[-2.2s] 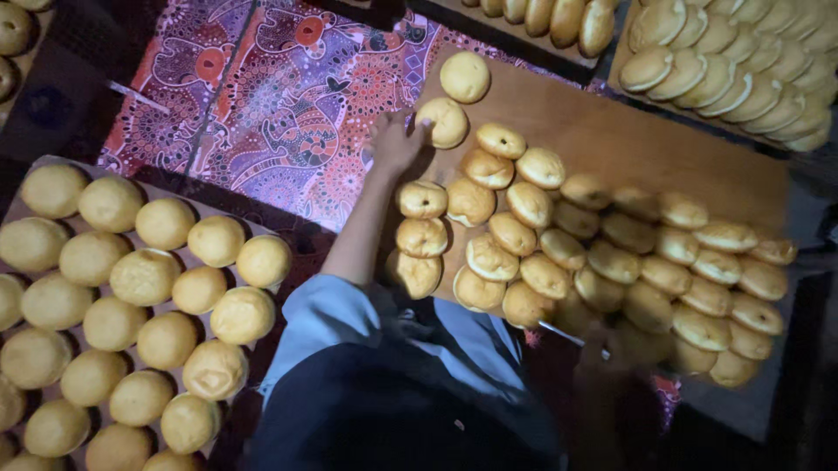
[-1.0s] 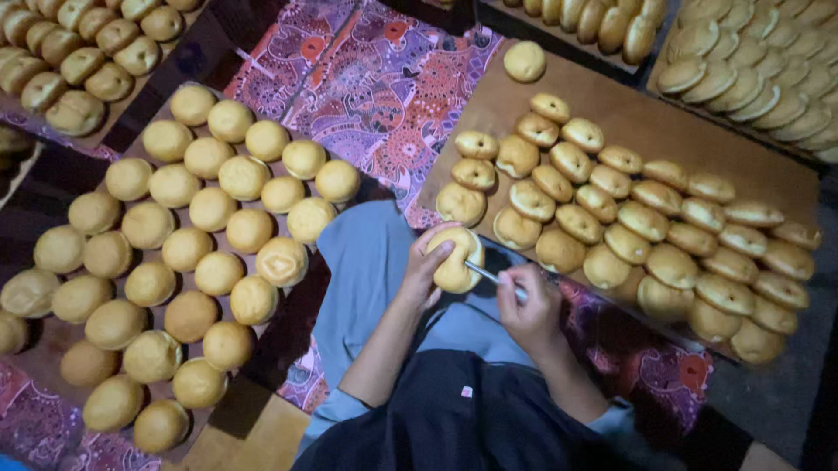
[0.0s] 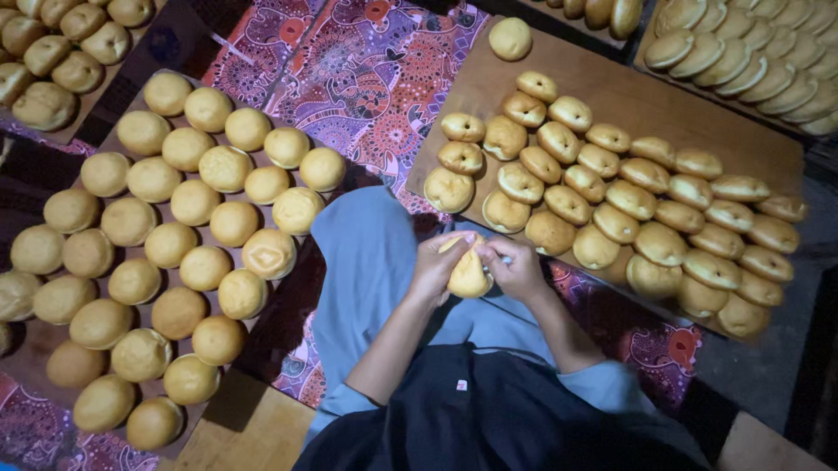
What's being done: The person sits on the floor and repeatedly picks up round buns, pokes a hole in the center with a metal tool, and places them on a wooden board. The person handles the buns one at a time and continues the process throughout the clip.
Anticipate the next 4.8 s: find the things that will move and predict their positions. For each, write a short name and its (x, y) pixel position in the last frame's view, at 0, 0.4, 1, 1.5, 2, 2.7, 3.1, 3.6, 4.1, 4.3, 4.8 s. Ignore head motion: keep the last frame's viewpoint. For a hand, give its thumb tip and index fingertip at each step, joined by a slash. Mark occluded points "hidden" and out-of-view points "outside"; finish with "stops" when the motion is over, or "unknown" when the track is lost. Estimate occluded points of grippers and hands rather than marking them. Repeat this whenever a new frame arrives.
metal poking tool: (501, 258) (504, 238) (613, 216) (563, 267) (542, 255) (518, 263) (515, 285) (519, 272) (506, 248) (497, 245) (542, 180)
round golden bun: (467, 267) (470, 242) (463, 82) (472, 100) stops
round golden bun: (509, 38) (509, 38) (509, 38) (524, 35) (515, 50) (464, 240) (468, 268) (474, 274) (469, 258) (459, 261) (509, 190)
left hand: (466, 237)/(474, 236) (478, 229)/(469, 211) (458, 101)/(466, 67) (500, 33)/(487, 23) (507, 55)/(500, 30) (467, 224)/(471, 202) (476, 250)/(480, 232) (485, 249)/(487, 241) (470, 236)/(471, 227) (457, 228)/(462, 225) (517, 222)/(508, 160)
right hand: (475, 250)/(478, 257) (498, 215)/(499, 226) (644, 203)/(631, 212) (582, 258)/(578, 262) (562, 240)/(553, 253) (524, 263)/(534, 265) (518, 261)/(522, 275) (505, 251)/(507, 262) (493, 232)/(494, 235) (474, 235)/(476, 244) (535, 169)/(531, 178)

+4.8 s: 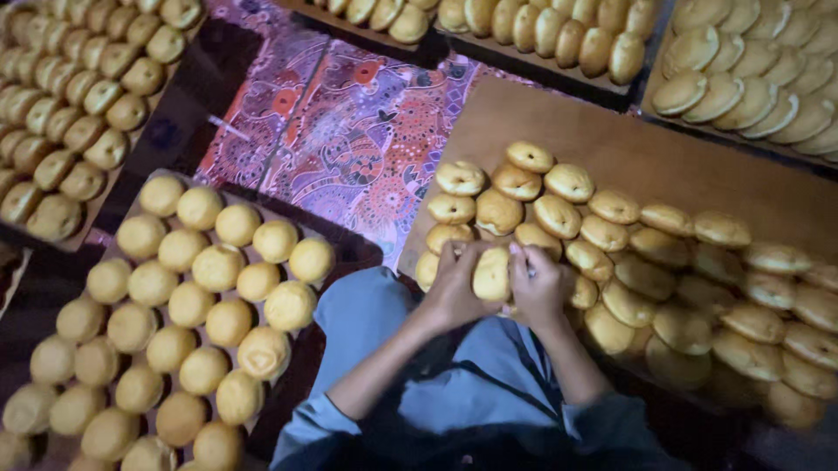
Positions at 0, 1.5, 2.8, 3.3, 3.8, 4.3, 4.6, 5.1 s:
metal poking tool: (526, 262) (394, 322) (312, 310) (285, 345) (312, 337) (360, 317) stops
round golden bun: (492, 275) (464, 163) stops
left hand: (501, 312)/(487, 246) outside outside outside (248, 418)/(249, 397) (247, 403)/(238, 391) (243, 414)/(232, 406) (327, 268)/(303, 275)
right hand: (518, 252)/(516, 259) (398, 328)/(388, 317) (316, 312)/(311, 303) (286, 344)/(283, 334) (314, 342)/(309, 327) (364, 321)/(359, 307) (368, 316)/(363, 301) (374, 313)/(367, 306)

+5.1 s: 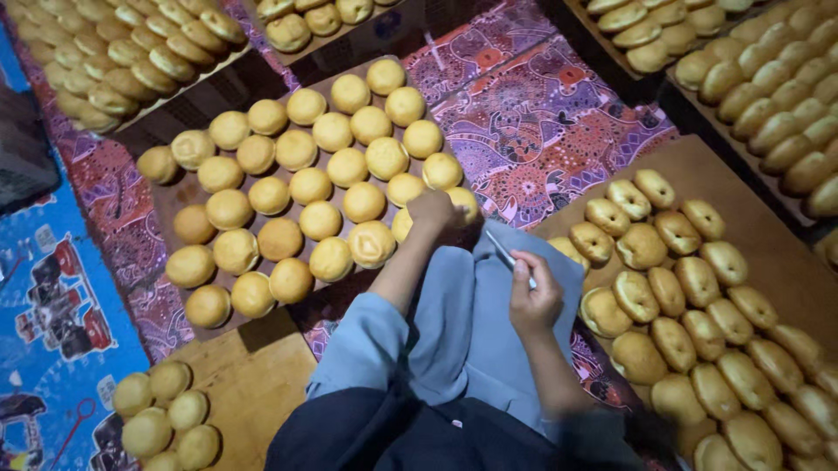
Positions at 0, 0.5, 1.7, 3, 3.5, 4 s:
metal poking tool: (509, 259) (501, 266) (472, 326) (501, 264) (528, 245) (520, 239)
round golden bun: (460, 207) (419, 248) (425, 331) (466, 273) (460, 206) (456, 210)
left hand: (466, 208)/(440, 202) (404, 232)/(408, 216) (421, 290)/(432, 281) (490, 300)/(463, 246) (454, 227)/(468, 187) (454, 186)/(430, 162)
right hand: (520, 261)/(516, 252) (505, 273)/(502, 263) (457, 303)/(463, 318) (486, 243)/(489, 252) (545, 226)/(542, 236) (535, 219)/(534, 235)

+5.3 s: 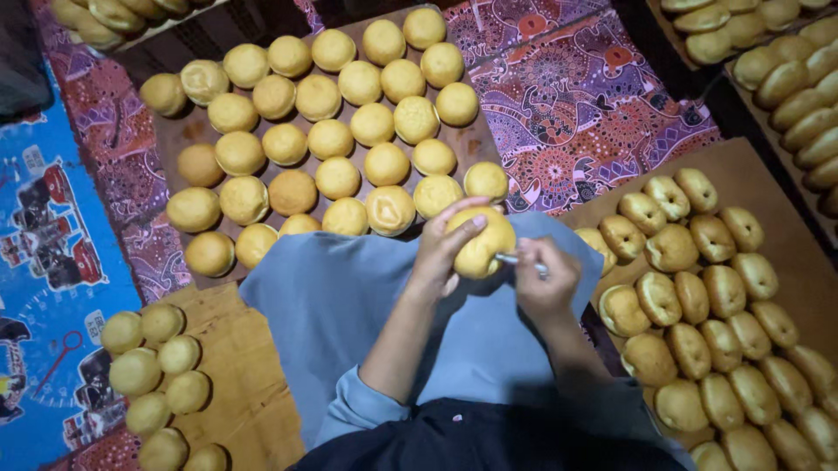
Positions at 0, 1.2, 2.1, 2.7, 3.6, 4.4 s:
metal poking tool: (520, 263) (548, 219) (536, 210) (532, 234) (537, 256) (555, 218)
round golden bun: (479, 242) (509, 196) (485, 152) stops
round golden bun: (457, 103) (457, 103) (470, 103) (477, 210) (497, 251) (504, 174)
left hand: (481, 219)/(486, 201) (509, 227)/(511, 172) (480, 115)/(452, 93) (461, 186)/(461, 176) (491, 223)/(499, 216) (509, 199)/(510, 153)
right hand: (516, 240)/(514, 246) (567, 202)/(560, 210) (557, 198)/(551, 206) (543, 232)/(548, 234) (530, 232)/(530, 242) (577, 204)/(567, 214)

